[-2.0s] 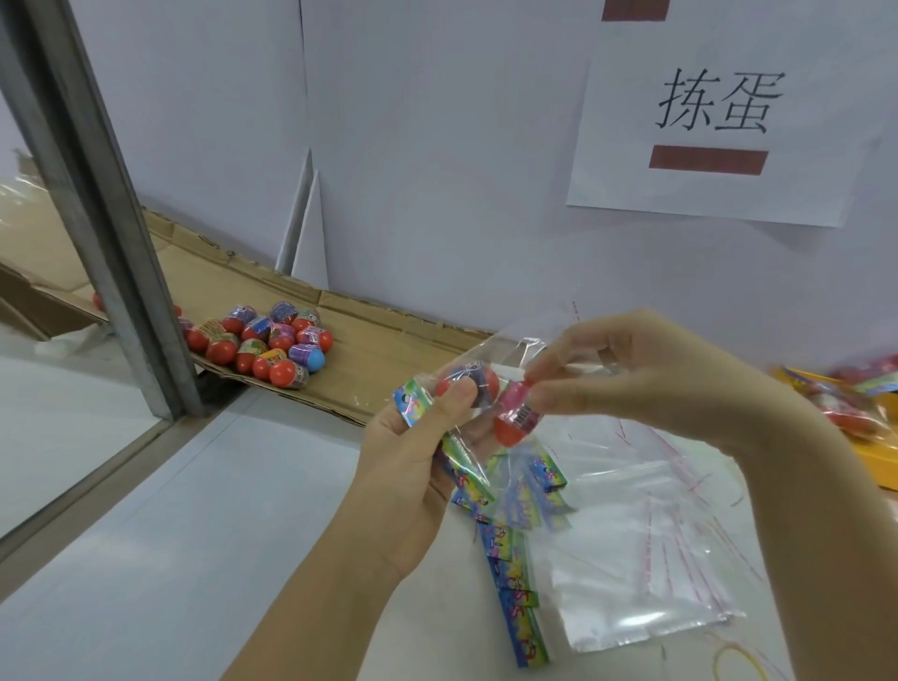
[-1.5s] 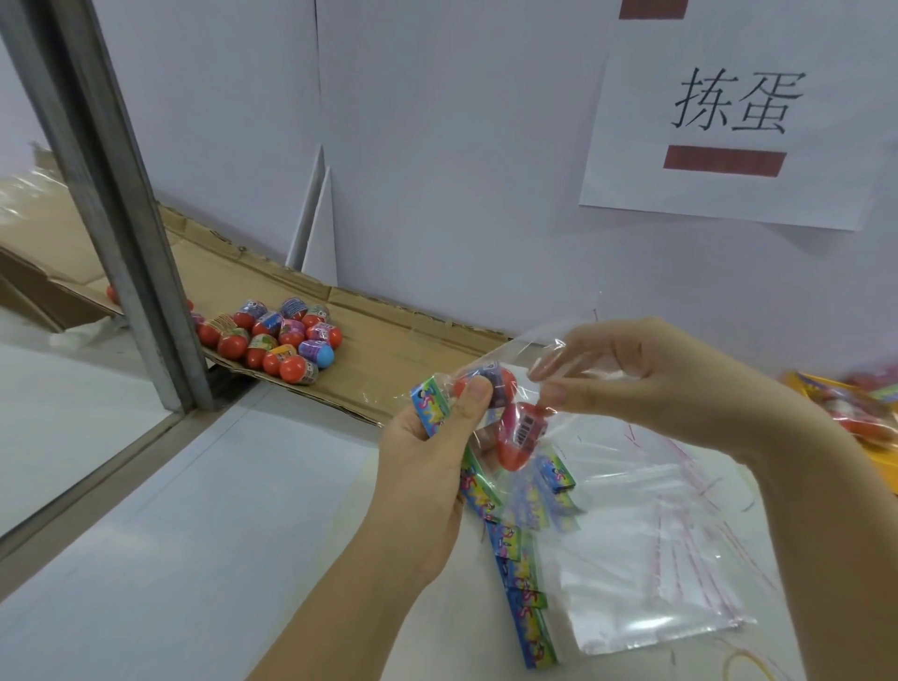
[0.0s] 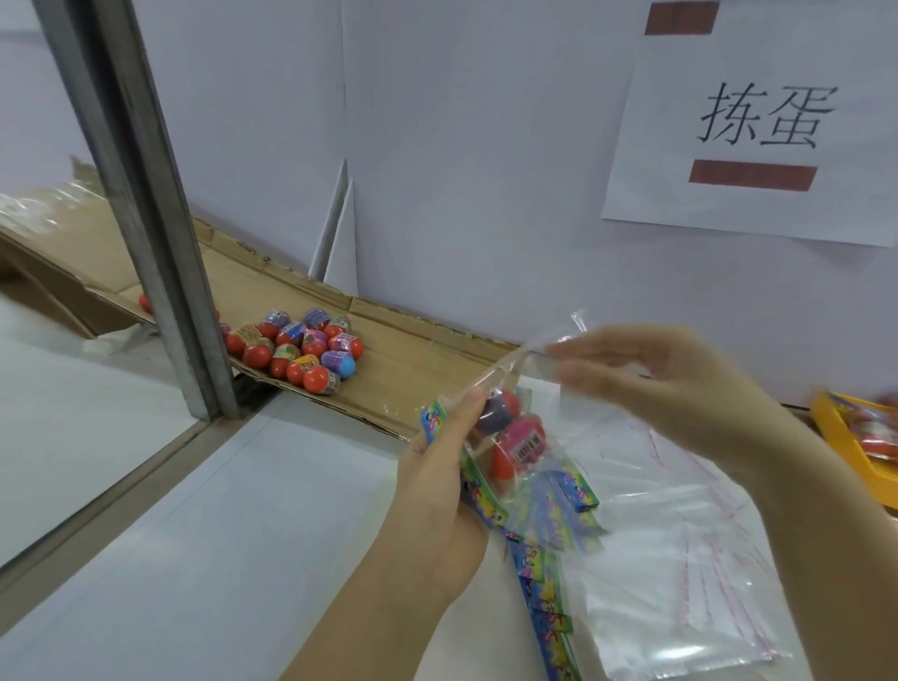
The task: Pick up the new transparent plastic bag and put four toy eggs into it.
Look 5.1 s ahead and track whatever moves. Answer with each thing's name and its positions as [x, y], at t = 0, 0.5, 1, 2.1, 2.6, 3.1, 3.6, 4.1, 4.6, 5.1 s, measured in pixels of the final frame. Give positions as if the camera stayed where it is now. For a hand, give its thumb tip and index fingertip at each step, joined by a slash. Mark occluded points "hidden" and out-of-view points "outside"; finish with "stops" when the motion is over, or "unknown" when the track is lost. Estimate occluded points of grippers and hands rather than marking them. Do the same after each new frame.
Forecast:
transparent plastic bag with colorful header: [508, 414] [472, 384] [435, 353] [527, 434] [493, 431] [454, 399] [416, 368] [469, 389] [466, 404] [468, 387]
red toy egg with dark blue wrapper: [495, 411] [453, 385] [407, 356] [486, 429] [455, 431] [406, 419] [355, 407] [410, 420] [421, 423] [410, 420]
red toy egg with pink wrapper: [516, 448] [480, 421] [441, 393] [528, 482] [500, 481] [458, 454] [415, 427] [464, 454] [474, 459] [466, 449]
blue toy egg with purple wrapper: [338, 364] [338, 364] [549, 287] [557, 397] [529, 393] [478, 372] [435, 354] [479, 373] [463, 371] [452, 364]
red toy egg with pink wrapper: [347, 345] [347, 345] [347, 345] [347, 345] [347, 345] [347, 345] [501, 271] [543, 341] [514, 385] [502, 390]

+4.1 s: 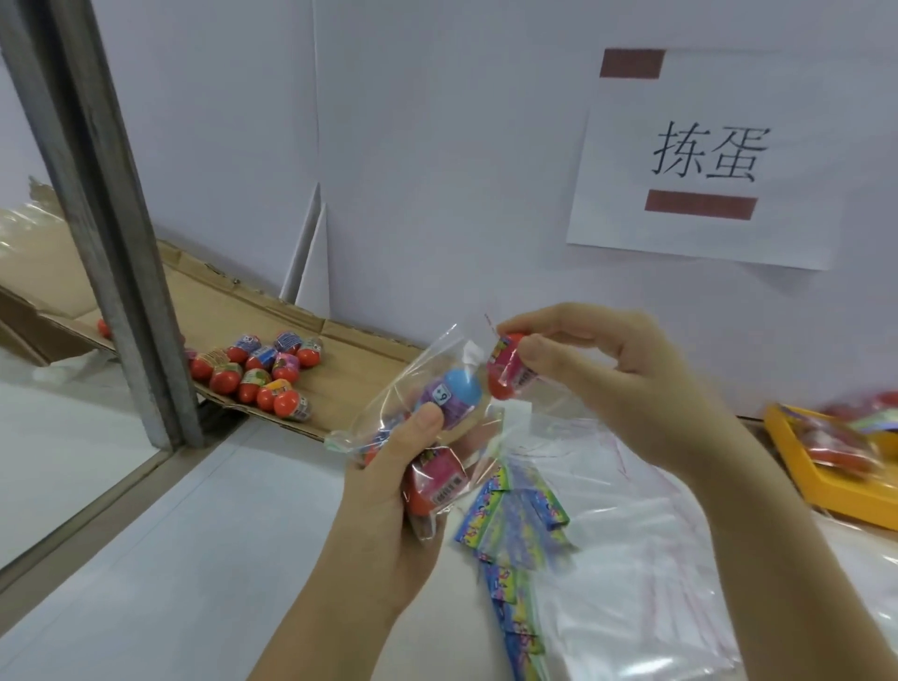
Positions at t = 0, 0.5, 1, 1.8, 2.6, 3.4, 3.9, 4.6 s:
transparent plastic bag with colorful header: [438, 414] [435, 429] [437, 411] [552, 493] [581, 489] [545, 502] [556, 561] [572, 566]
red toy egg with dark blue wrapper: [379, 447] [391, 449] [379, 447] [542, 552] [570, 545] [518, 557] [537, 601] [546, 612]
red toy egg with pink wrapper: [434, 479] [444, 483] [436, 474] [595, 552] [626, 546] [571, 560] [581, 611] [581, 619]
blue toy egg with purple wrapper: [450, 395] [435, 392] [426, 385] [486, 472] [510, 432] [492, 451] [522, 505] [539, 516]
red toy egg with pink wrapper: [508, 365] [482, 407] [473, 412] [548, 468] [595, 448] [552, 474] [568, 501] [592, 541]
left hand: [460, 409]/[453, 375] [470, 416]/[457, 378] [434, 411]/[441, 377] [511, 453]/[518, 440] [546, 479]/[547, 446] [484, 432]/[498, 435] [534, 470]/[551, 445] [548, 483]/[564, 430]
right hand: [525, 342]/[493, 336] [496, 408]/[476, 383] [541, 324]/[527, 274] [575, 443]/[562, 439] [576, 455]/[558, 424] [588, 430]/[573, 433] [548, 446]/[533, 425] [567, 444]/[550, 427]

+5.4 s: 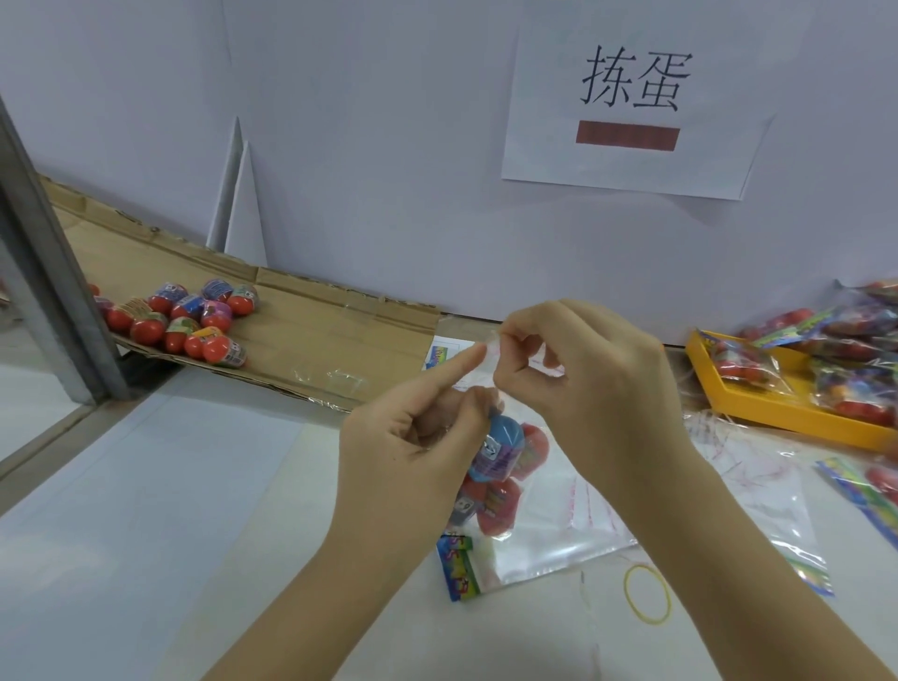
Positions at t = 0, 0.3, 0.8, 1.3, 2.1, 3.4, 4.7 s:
transparent plastic bag with colorful header: [494, 456] [494, 459] [493, 472] [489, 463] [499, 471] [433, 409] [480, 410]
red toy egg with dark blue wrapper: [464, 503] [456, 507] [461, 510] [457, 507] [466, 518] [413, 450] [463, 444]
red toy egg with pink wrapper: [498, 507] [496, 517] [489, 521] [488, 513] [494, 520] [458, 443] [514, 439]
blue toy egg with purple wrapper: [495, 447] [485, 452] [493, 458] [482, 450] [495, 459] [413, 387] [448, 383]
red toy egg with pink wrapper: [528, 451] [522, 459] [521, 464] [514, 456] [525, 464] [451, 385] [490, 389]
left hand: [482, 396]/[489, 347] [473, 392]/[476, 351] [482, 397]/[490, 339] [470, 395]/[472, 346] [481, 401]/[492, 347] [373, 343]/[337, 297] [414, 357]/[423, 351]
right hand: [523, 334]/[520, 340] [622, 273]/[610, 275] [490, 356]/[492, 352] [517, 353]/[517, 346] [507, 353]/[508, 361] [721, 336]/[701, 299] [520, 348]/[508, 354]

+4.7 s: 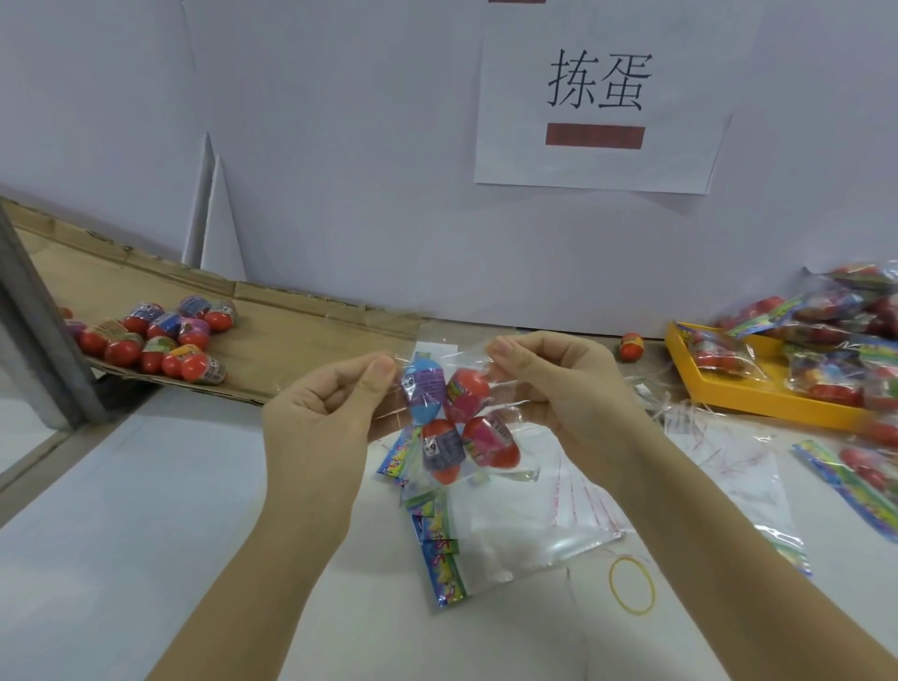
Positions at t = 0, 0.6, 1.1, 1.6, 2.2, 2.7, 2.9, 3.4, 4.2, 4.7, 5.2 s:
transparent plastic bag with colorful header: [457, 414] [442, 414] [448, 406] [454, 416] [453, 417] [466, 419] [469, 419] [473, 425] [473, 408] [463, 390] [448, 401]
red toy egg with dark blue wrapper: [442, 449] [420, 456] [425, 445] [434, 448] [433, 455] [450, 467] [453, 468] [455, 468] [458, 455] [445, 421] [428, 430]
red toy egg with pink wrapper: [491, 441] [469, 455] [476, 442] [488, 440] [488, 449] [503, 452] [505, 450] [505, 450] [506, 437] [495, 416] [479, 430]
blue toy egg with purple wrapper: [424, 389] [418, 392] [417, 381] [419, 387] [422, 393] [432, 405] [434, 410] [431, 405] [435, 392] [431, 373] [417, 379]
red toy egg with pink wrapper: [466, 393] [456, 403] [461, 392] [461, 395] [467, 401] [482, 407] [482, 406] [480, 409] [488, 392] [479, 375] [465, 383]
left hand: [389, 365]/[398, 359] [384, 371]/[390, 364] [378, 361]/[386, 352] [392, 375]/[419, 352] [402, 375]/[439, 355] [402, 404]/[404, 422] [411, 420]/[405, 431] [455, 416]/[409, 448] [481, 447]/[419, 373] [404, 363]/[412, 372] [373, 348]/[410, 378]
right hand: [492, 351]/[483, 357] [466, 377]/[456, 371] [485, 363]/[477, 357] [489, 363]/[484, 352] [498, 372]/[490, 359] [511, 371]/[524, 374] [511, 365]/[528, 372] [508, 366]/[524, 379] [505, 387]/[487, 359] [499, 368]/[490, 358] [485, 375]/[479, 374]

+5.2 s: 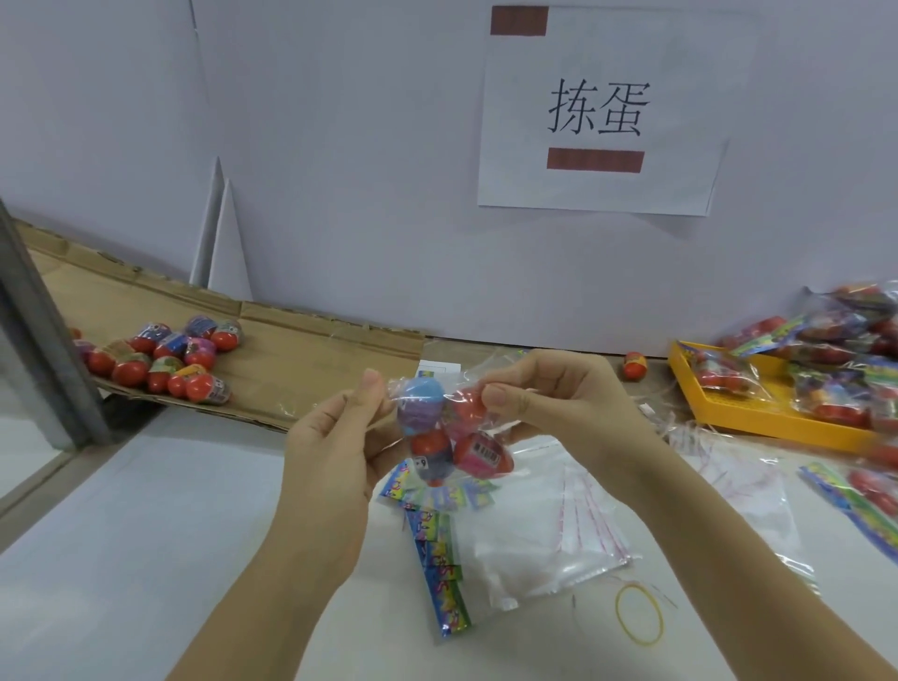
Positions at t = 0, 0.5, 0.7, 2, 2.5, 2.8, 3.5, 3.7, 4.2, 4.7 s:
transparent plastic bag with colorful header: [452, 425] [435, 431] [448, 432] [423, 381] [460, 419] [448, 404] [434, 397] [445, 416] [423, 392] [396, 420]
red toy egg with dark blue wrapper: [432, 455] [416, 456] [426, 459] [400, 368] [441, 411] [420, 392] [401, 393] [417, 405] [395, 396] [358, 427]
red toy egg with pink wrapper: [483, 455] [464, 462] [476, 461] [447, 374] [494, 421] [472, 401] [453, 387] [463, 404] [445, 387] [407, 407]
blue toy egg with purple wrapper: [421, 403] [411, 406] [420, 404] [393, 425] [425, 479] [409, 459] [411, 455] [417, 474] [417, 457] [395, 492]
red toy egg with pink wrapper: [469, 407] [452, 418] [462, 416] [428, 409] [468, 475] [457, 451] [467, 440] [474, 460] [469, 424] [441, 458]
left hand: [378, 373]/[414, 403] [373, 377]/[394, 391] [387, 375]/[417, 396] [396, 395]/[421, 399] [463, 448]/[462, 434] [438, 426]/[444, 412] [434, 421]/[439, 399] [451, 438]/[450, 411] [446, 423]/[430, 404] [434, 422]/[414, 395]
right hand: [489, 400]/[483, 397] [477, 412]/[480, 417] [485, 401]/[481, 401] [450, 391]/[476, 339] [482, 369]/[479, 387] [479, 372]/[458, 378] [477, 392]/[449, 374] [473, 393]/[460, 391] [437, 455]/[433, 405] [407, 482]/[412, 438]

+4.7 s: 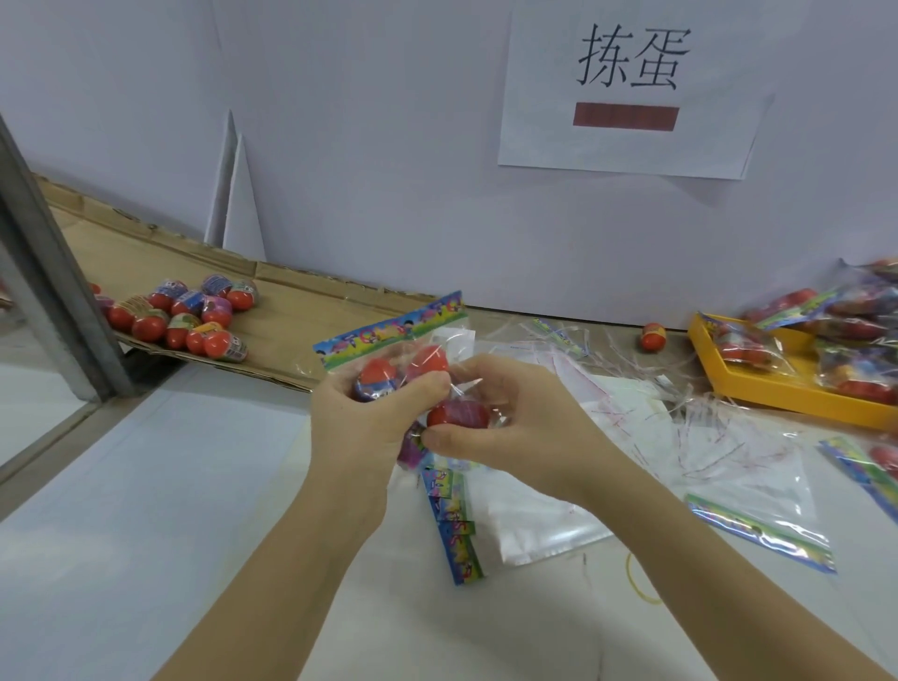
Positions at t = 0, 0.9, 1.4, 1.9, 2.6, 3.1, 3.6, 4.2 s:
transparent plastic bag with colorful header: [414, 376] [429, 384] [440, 374] [481, 406] [484, 322] [423, 324] [472, 301] [468, 316]
red toy egg with dark blue wrapper: [376, 382] [401, 389] [418, 370] [456, 397] [453, 315] [442, 290] [497, 277] [492, 289]
red toy egg with pink wrapper: [425, 364] [443, 370] [460, 363] [503, 400] [494, 319] [406, 321] [456, 298] [448, 309]
blue toy egg with purple wrapper: [413, 447] [435, 439] [432, 426] [463, 457] [456, 367] [479, 335] [517, 332] [512, 343]
red toy egg with pink wrapper: [459, 416] [481, 417] [482, 405] [519, 452] [506, 369] [438, 370] [470, 349] [464, 362]
left hand: [452, 380]/[432, 351] [470, 386]/[455, 356] [411, 342]/[438, 349] [425, 346]/[450, 352] [454, 370]/[431, 350] [432, 344]/[454, 330] [446, 356]/[426, 332] [428, 345]/[424, 330]
right hand: [424, 438]/[430, 395] [454, 447]/[455, 388] [466, 424]/[456, 371] [517, 327]/[509, 332] [500, 335]/[505, 309] [504, 320]/[553, 258] [545, 303]/[527, 309] [542, 313]/[525, 319]

